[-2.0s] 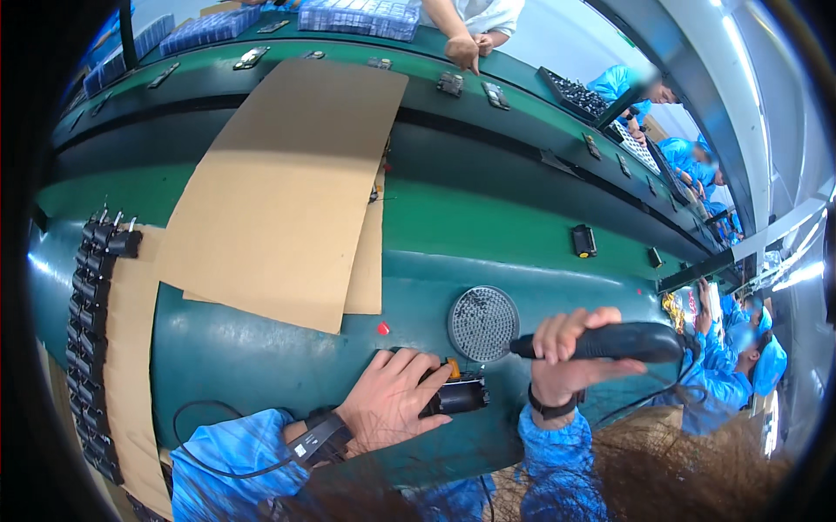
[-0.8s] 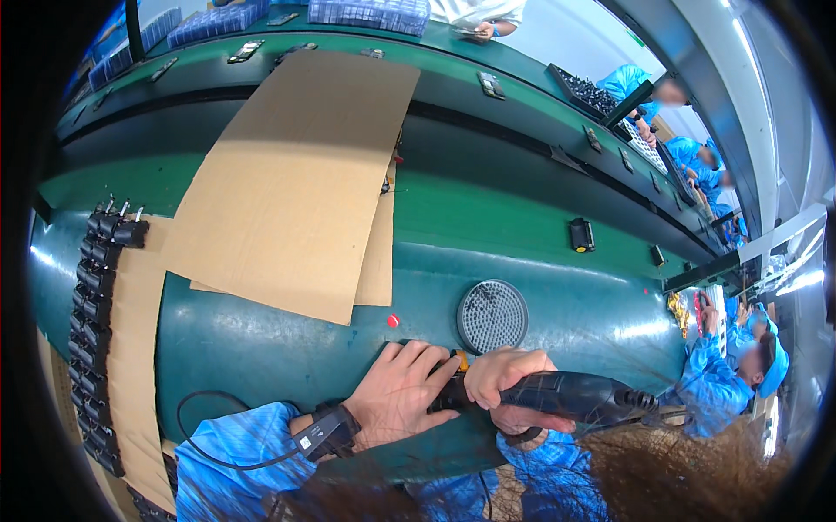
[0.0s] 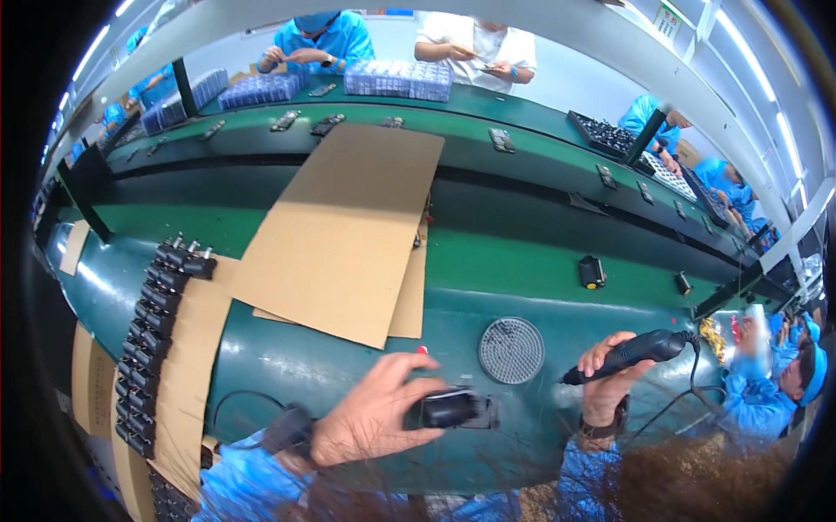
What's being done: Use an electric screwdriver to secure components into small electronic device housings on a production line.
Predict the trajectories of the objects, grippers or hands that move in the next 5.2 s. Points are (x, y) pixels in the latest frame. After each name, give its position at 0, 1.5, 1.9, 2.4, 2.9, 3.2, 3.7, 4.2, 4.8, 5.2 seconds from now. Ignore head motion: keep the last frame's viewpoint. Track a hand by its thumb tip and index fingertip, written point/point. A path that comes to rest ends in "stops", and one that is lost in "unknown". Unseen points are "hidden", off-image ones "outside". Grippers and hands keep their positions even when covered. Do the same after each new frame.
black electric screwdriver: (630, 355) (604, 349) (601, 344) (612, 348) (621, 357) (602, 341) (594, 344) (599, 392) (573, 397) (572, 402)
black device housing with orange tab: (444, 408) (182, 288) stops
black device housing with orange tab: (592, 271) (592, 271) (567, 266) (512, 367) (475, 410) stops
left hand: (423, 436)/(432, 389) (294, 270)/(281, 222) (535, 264)/(572, 259) (480, 398)/(496, 348) (456, 439)/(470, 397) (455, 442)/(470, 403) (458, 442)/(474, 404) (464, 438)/(474, 401) stops
right hand: (653, 362)/(608, 340) (617, 357)/(586, 330) (608, 354)/(577, 333) (619, 352)/(587, 334) (655, 379)/(596, 344) (637, 369)/(571, 332) (620, 368)/(562, 335) (646, 423)/(574, 378) (608, 439)/(536, 387) (592, 443)/(530, 395)

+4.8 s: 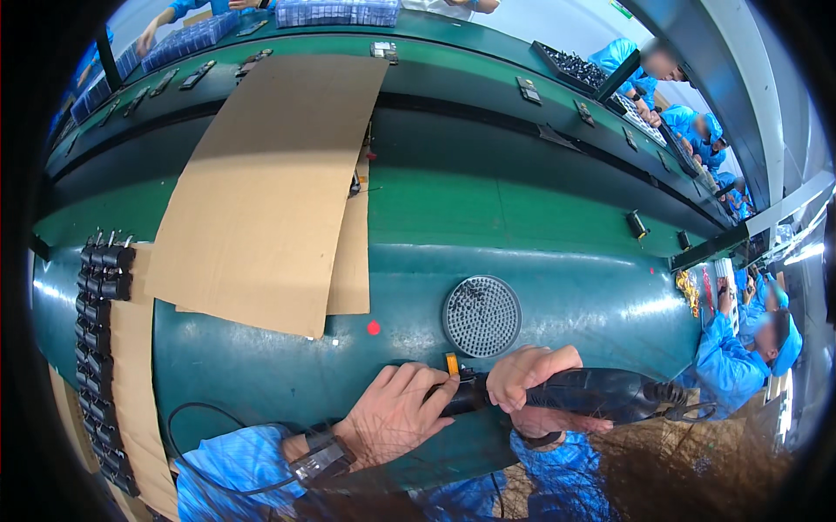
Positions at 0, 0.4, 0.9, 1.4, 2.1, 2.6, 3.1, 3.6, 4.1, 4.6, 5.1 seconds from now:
black electric screwdriver: (577, 391) (576, 396) (619, 325) (614, 348) (605, 385) (567, 403) (549, 415) (623, 361) (607, 316) stops
black device housing with orange tab: (457, 394) (458, 395) (458, 393) (456, 393) (453, 394) (451, 396) (446, 396) (453, 393) (285, 403) (141, 366) (119, 319)
left hand: (444, 425)/(452, 386) (445, 422)/(453, 382) (445, 424)/(453, 383) (444, 424)/(452, 382) (445, 421)/(445, 368) (446, 421)/(446, 369) (447, 421)/(446, 367) (443, 416)/(446, 365) (313, 436)/(303, 395) (170, 384)/(118, 326) (134, 330)/(108, 295)
right hand: (616, 439)/(533, 380) (598, 443)/(524, 388) (662, 360)/(602, 307) unknown

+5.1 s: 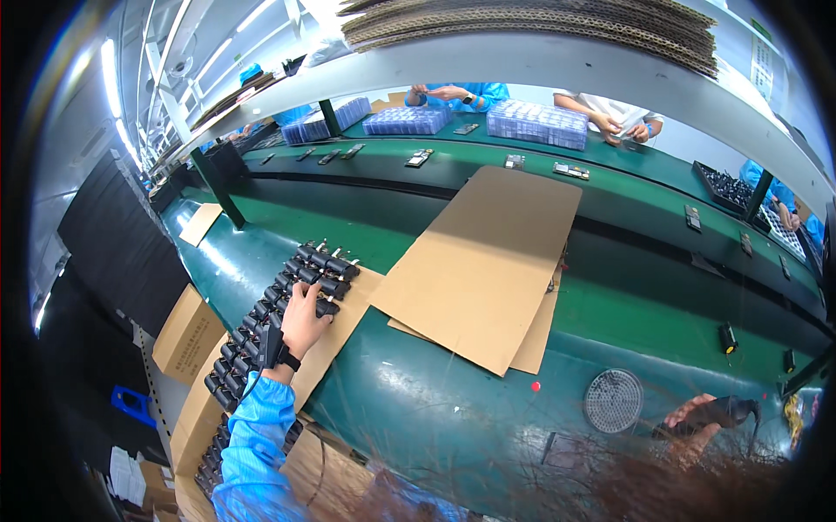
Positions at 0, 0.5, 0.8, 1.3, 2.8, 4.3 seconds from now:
black electric screwdriver: (705, 416) (702, 421) (705, 416) (680, 447) (713, 417) (688, 412)
black device housing with orange tab: (728, 338) (728, 338) (728, 338) (721, 339) (582, 445) (579, 442)
left hand: (328, 321)/(318, 286) (331, 307)/(325, 273) (458, 333)/(469, 293) (698, 333)/(718, 322) (545, 475)/(573, 442) (544, 474)/(572, 440)
right hand: (720, 427)/(698, 400) (713, 435)/(694, 403) (716, 430)/(698, 396) (650, 444)/(664, 418) (730, 446)/(688, 403) (701, 436)/(663, 402)

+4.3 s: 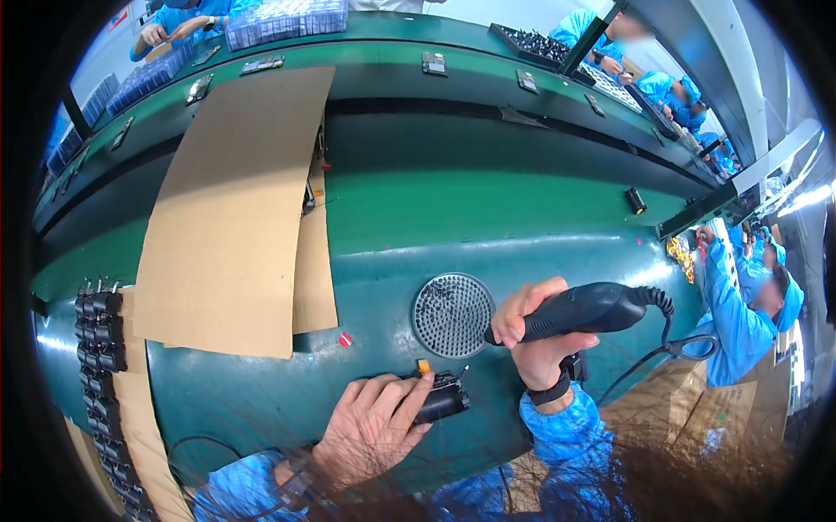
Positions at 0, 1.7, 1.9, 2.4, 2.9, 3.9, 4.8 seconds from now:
black electric screwdriver: (572, 312) (566, 390) (573, 331) (547, 303) (540, 306) (530, 408) (522, 413)
black device housing with orange tab: (438, 398) (422, 405) (423, 401) (423, 402) (421, 401) (413, 406) (407, 413)
right hand: (607, 343)/(528, 303) (602, 435)/(515, 386) (630, 365)/(540, 313) (597, 336)/(513, 287) (586, 342)/(503, 289) (511, 427)/(496, 404) (555, 464)/(473, 411)

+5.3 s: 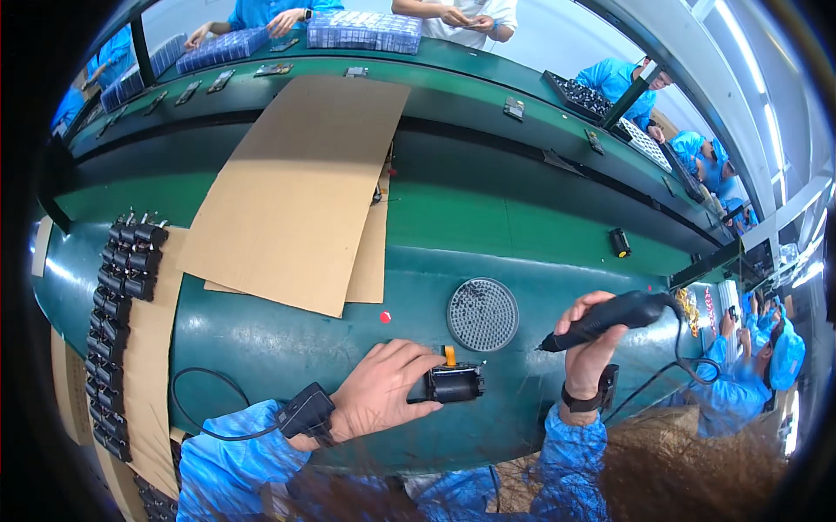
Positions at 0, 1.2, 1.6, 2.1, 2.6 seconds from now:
black device housing with orange tab: (452, 382) (255, 394) (134, 334) (140, 305) (138, 344)
left hand: (436, 407)/(440, 363) (284, 393)/(260, 345) (156, 339)/(132, 315) (155, 312)/(131, 290) (386, 335)/(387, 275)
right hand: (629, 334)/(588, 299) (598, 344)/(577, 307) (594, 345)/(574, 309) (605, 336)/(587, 306) (596, 326)/(594, 301)

